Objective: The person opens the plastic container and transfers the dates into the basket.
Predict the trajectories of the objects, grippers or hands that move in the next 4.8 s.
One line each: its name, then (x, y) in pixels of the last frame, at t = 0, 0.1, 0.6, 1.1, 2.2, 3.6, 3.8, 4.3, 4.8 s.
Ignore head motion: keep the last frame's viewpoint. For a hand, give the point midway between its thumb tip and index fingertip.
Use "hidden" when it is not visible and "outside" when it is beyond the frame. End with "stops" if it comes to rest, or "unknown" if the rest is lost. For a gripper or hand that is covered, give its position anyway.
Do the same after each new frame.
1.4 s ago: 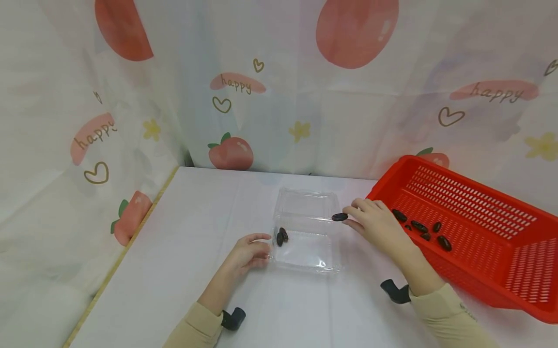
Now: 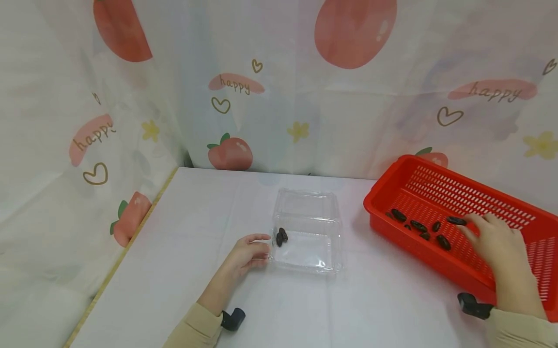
dark brown date: (456, 221) (458, 223) (458, 236) stops
dark brown date: (283, 234) (283, 234) (283, 234) (283, 234) (283, 234) (283, 232) (283, 232) (285, 233) (299, 230)
right hand: (472, 227) (474, 229) (479, 237) (476, 227) (333, 219) (295, 235) (296, 235) (299, 233) (314, 233)

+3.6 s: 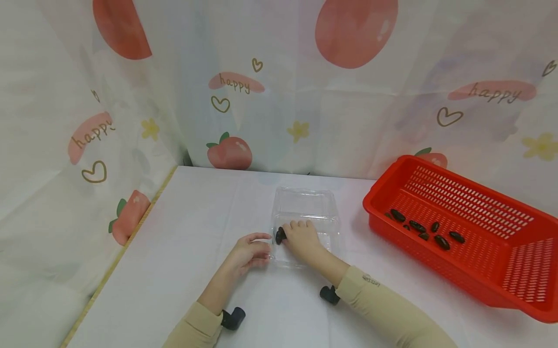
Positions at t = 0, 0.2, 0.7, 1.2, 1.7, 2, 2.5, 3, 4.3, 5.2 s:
dark brown date: (282, 232) (283, 232) (284, 232) (298, 230) (334, 221) (358, 220) (406, 220) (450, 221) (471, 254) (471, 254)
right hand: (294, 235) (295, 234) (298, 233) (313, 232) (350, 226) (374, 225) (420, 226) (463, 230) (495, 242) (385, 216)

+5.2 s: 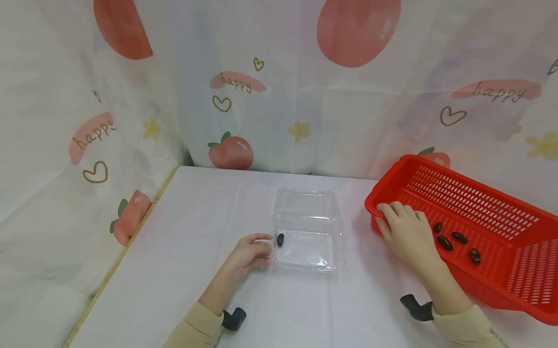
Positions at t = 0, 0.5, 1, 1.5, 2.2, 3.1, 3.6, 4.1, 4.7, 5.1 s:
dark brown date: (281, 240) (281, 240) (281, 240) (280, 240) (281, 246) (310, 230) (360, 219) (414, 220) (457, 230) (468, 240)
right hand: (387, 217) (328, 223) (297, 232) (293, 237) (292, 245) (323, 232) (374, 223) (426, 225) (467, 235) (481, 243)

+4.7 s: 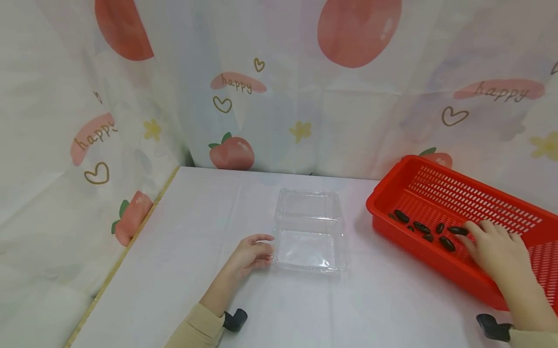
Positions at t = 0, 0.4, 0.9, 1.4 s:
dark brown date: (459, 231) (470, 241) (466, 251) (465, 255)
right hand: (470, 236) (483, 244) (477, 253) unknown

